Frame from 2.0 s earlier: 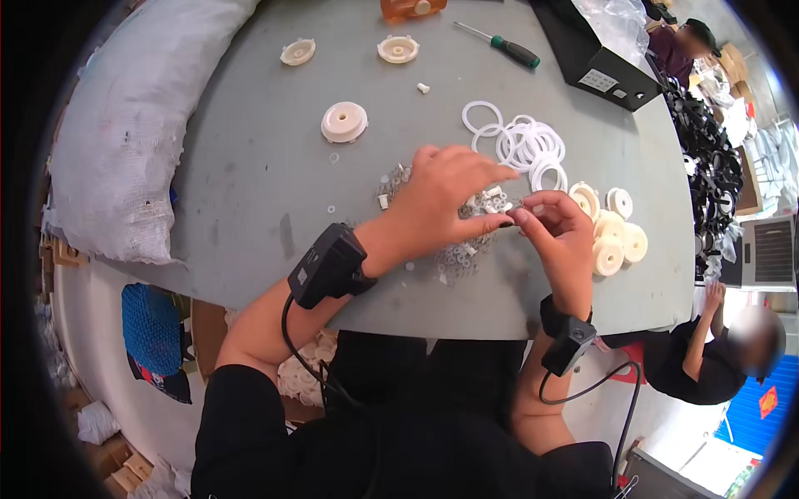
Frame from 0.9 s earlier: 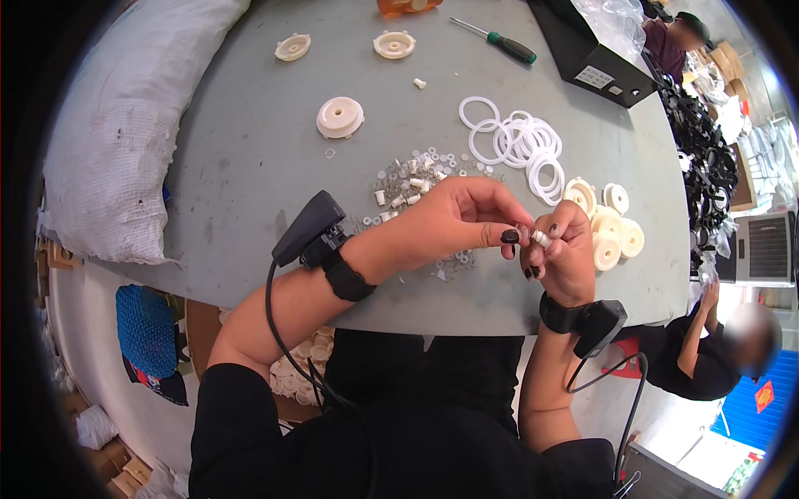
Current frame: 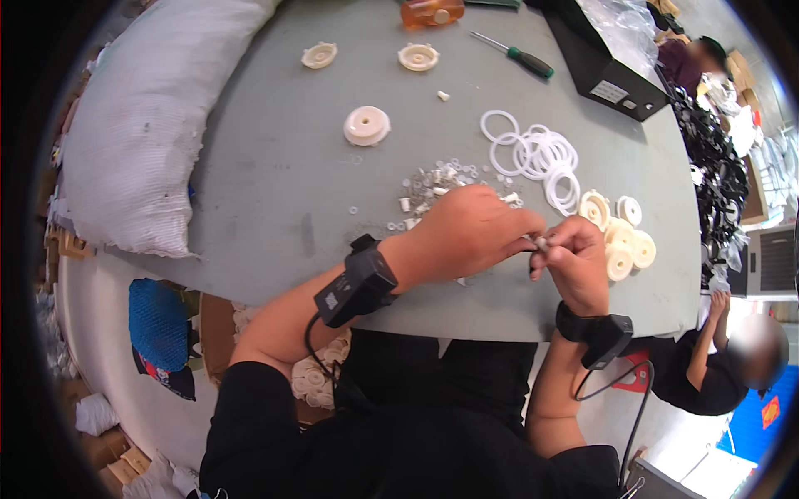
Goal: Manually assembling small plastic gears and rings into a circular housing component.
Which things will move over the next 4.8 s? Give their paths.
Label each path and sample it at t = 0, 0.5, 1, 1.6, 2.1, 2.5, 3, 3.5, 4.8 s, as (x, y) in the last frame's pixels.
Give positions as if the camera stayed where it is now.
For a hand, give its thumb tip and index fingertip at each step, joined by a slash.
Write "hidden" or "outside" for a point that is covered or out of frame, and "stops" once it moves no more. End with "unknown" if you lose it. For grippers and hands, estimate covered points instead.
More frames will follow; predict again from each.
cream round plastic housing: (366, 125) (370, 108) (509, 197) (502, 208) (508, 209) (506, 213) (497, 196) (429, 120) (456, 182)
small white plastic plug: (541, 243) (555, 211) (513, 220) hidden hidden hidden hidden hidden hidden
left hand: (519, 252)/(530, 232) (382, 124)/(362, 89) (484, 191)/(520, 175) (506, 233)/(512, 191) (499, 229)/(512, 193) (491, 228)/(502, 206) (497, 202)/(510, 183) (437, 115)/(440, 98) (455, 184)/(480, 145)
right hand: (549, 249)/(549, 242) (565, 218)/(562, 206) (517, 235)/(511, 223) (514, 230)/(515, 218) (519, 218)/(529, 203) (503, 228)/(515, 210) (513, 218)/(521, 190) (544, 190)/(542, 180) (522, 196)/(522, 188)

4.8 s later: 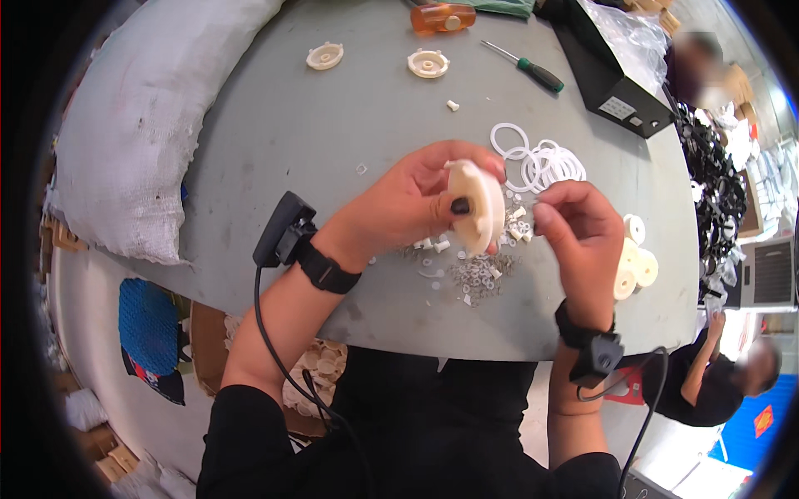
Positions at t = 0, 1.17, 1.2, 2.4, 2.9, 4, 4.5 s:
cream round plastic housing: (476, 206) (459, 245) (458, 246) (474, 213) (477, 217) (477, 231) (446, 263)
left hand: (467, 204)/(493, 163) (452, 240)/(472, 208) (451, 241)/(469, 207) (472, 209)/(488, 181) (468, 217)/(485, 188) (479, 221)/(488, 206) (451, 278)/(463, 237)
right hand: (530, 215)/(531, 207) (480, 253)/(493, 239) (477, 254)/(491, 239) (493, 225)/(488, 204) (500, 218)/(488, 200) (499, 233)/(490, 216) (521, 213)/(512, 198)

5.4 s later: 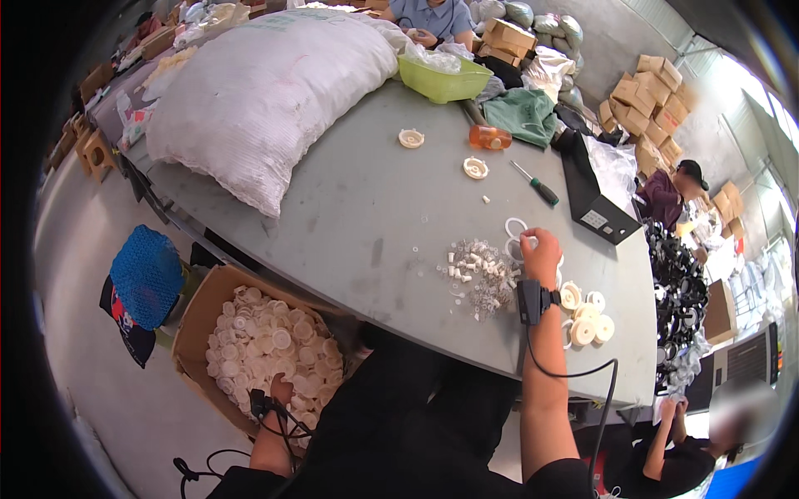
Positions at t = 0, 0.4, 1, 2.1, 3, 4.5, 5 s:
cream round plastic housing: (411, 138) (411, 138) (411, 138) (466, 194) (440, 198) (472, 210) (493, 216)
left hand: (291, 383)/(283, 372) (238, 318)/(238, 315) (417, 160)/(420, 137) (469, 170)/(466, 186) (447, 209)/(441, 187) (466, 213)/(482, 199) (481, 224)/(500, 203)
right hand: (522, 241)/(525, 236) (526, 244)/(530, 241) (536, 238)/(539, 236) (541, 240)/(542, 239) (539, 238)/(539, 235) (502, 239)/(505, 235) (501, 237)/(501, 231)

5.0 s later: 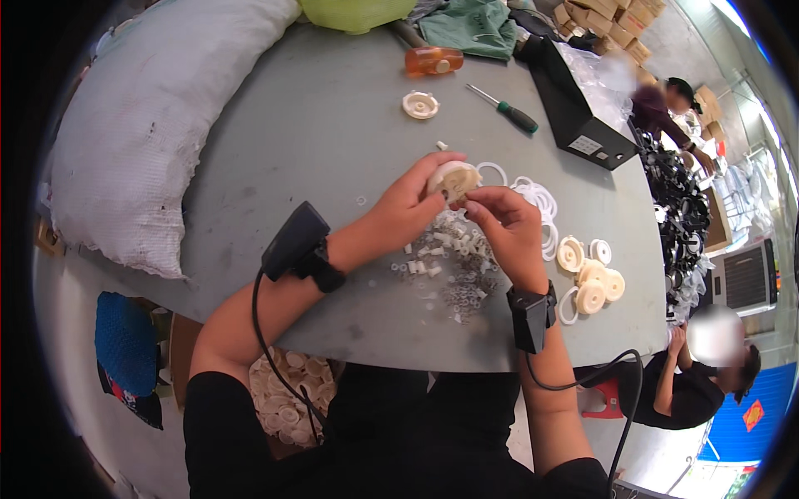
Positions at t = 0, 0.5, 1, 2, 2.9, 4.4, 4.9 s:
cream round plastic housing: (453, 182) (446, 189) (436, 193) (425, 170) (463, 199) (473, 211) (465, 222)
small white plastic plug: hidden hidden hidden (500, 244) (479, 222) hidden hidden
left hand: (439, 197)/(461, 160) (436, 202)/(453, 168) (428, 198)/(445, 168) (421, 174)/(433, 150) (456, 211)/(473, 179) (479, 233)/(487, 195) (459, 239)/(482, 206)
right hand: (471, 209)/(469, 199) (457, 208)/(458, 199) (474, 204)/(474, 198) (511, 250)/(513, 238) (483, 236)/(487, 224) (481, 229)/(483, 221) (475, 232)/(501, 217)

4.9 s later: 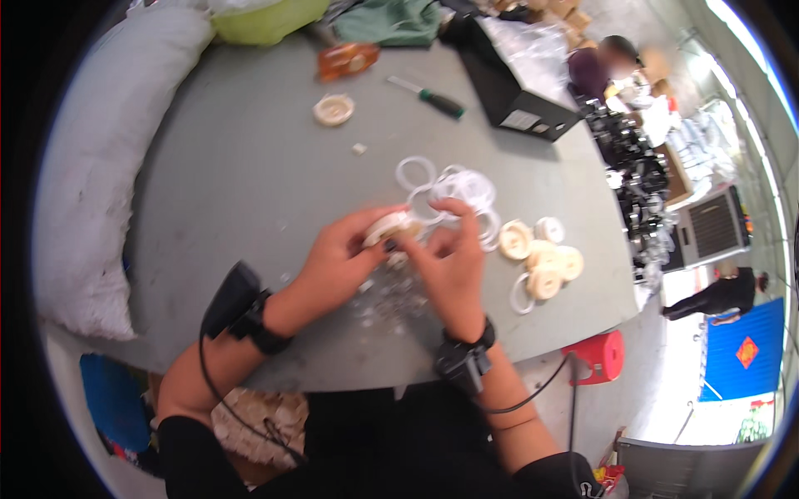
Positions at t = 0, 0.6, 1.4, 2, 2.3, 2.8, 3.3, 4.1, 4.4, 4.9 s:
cream round plastic housing: (392, 230) (396, 222) (366, 187) (367, 253) (359, 249) (353, 243) (353, 257) (255, 412) hidden hidden
left hand: (389, 248)/(408, 208) (391, 227)/(398, 210) (365, 190)/(376, 170) (363, 255)/(394, 213) (349, 247)/(380, 213) (350, 239)/(362, 205) (338, 255)/(364, 218) (255, 420)/(247, 404) (262, 418)/(266, 418) (349, 222)/(352, 210)
right hand: (405, 237)/(433, 215) (407, 236)/(412, 219) (458, 251)/(461, 244) (392, 251)/(400, 240) (384, 254)/(391, 242) (378, 258)/(385, 251) (387, 254)/(385, 245) (449, 222)/(437, 212) (442, 245)/(440, 235) (434, 232)/(436, 224)

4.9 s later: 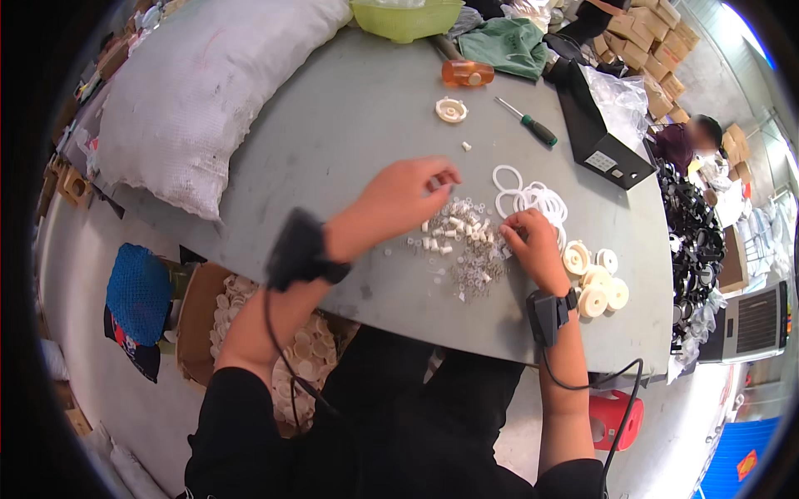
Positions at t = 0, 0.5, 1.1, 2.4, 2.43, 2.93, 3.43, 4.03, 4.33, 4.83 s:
cream round plastic housing: (451, 110) (451, 110) (451, 110) (442, 162) (441, 161) (410, 167) (472, 174) (473, 171) (473, 174) (453, 158)
left hand: (444, 193)/(448, 187) (467, 190)/(469, 179) (479, 197)/(480, 182) (453, 159)/(452, 145) (454, 161)/(452, 145) (432, 173)/(409, 150) (466, 168)/(470, 154) (468, 175)/(473, 149) (465, 177)/(477, 157) (449, 159)/(457, 145)
right hand: (504, 232)/(508, 227) (516, 238)/(517, 231) (540, 216)/(541, 212) (461, 158)/(462, 149) (460, 158)/(461, 150) (486, 170)/(488, 170) (483, 184)/(483, 178) (480, 182)/(480, 177) (483, 183)/(482, 178) (489, 232)/(493, 221)

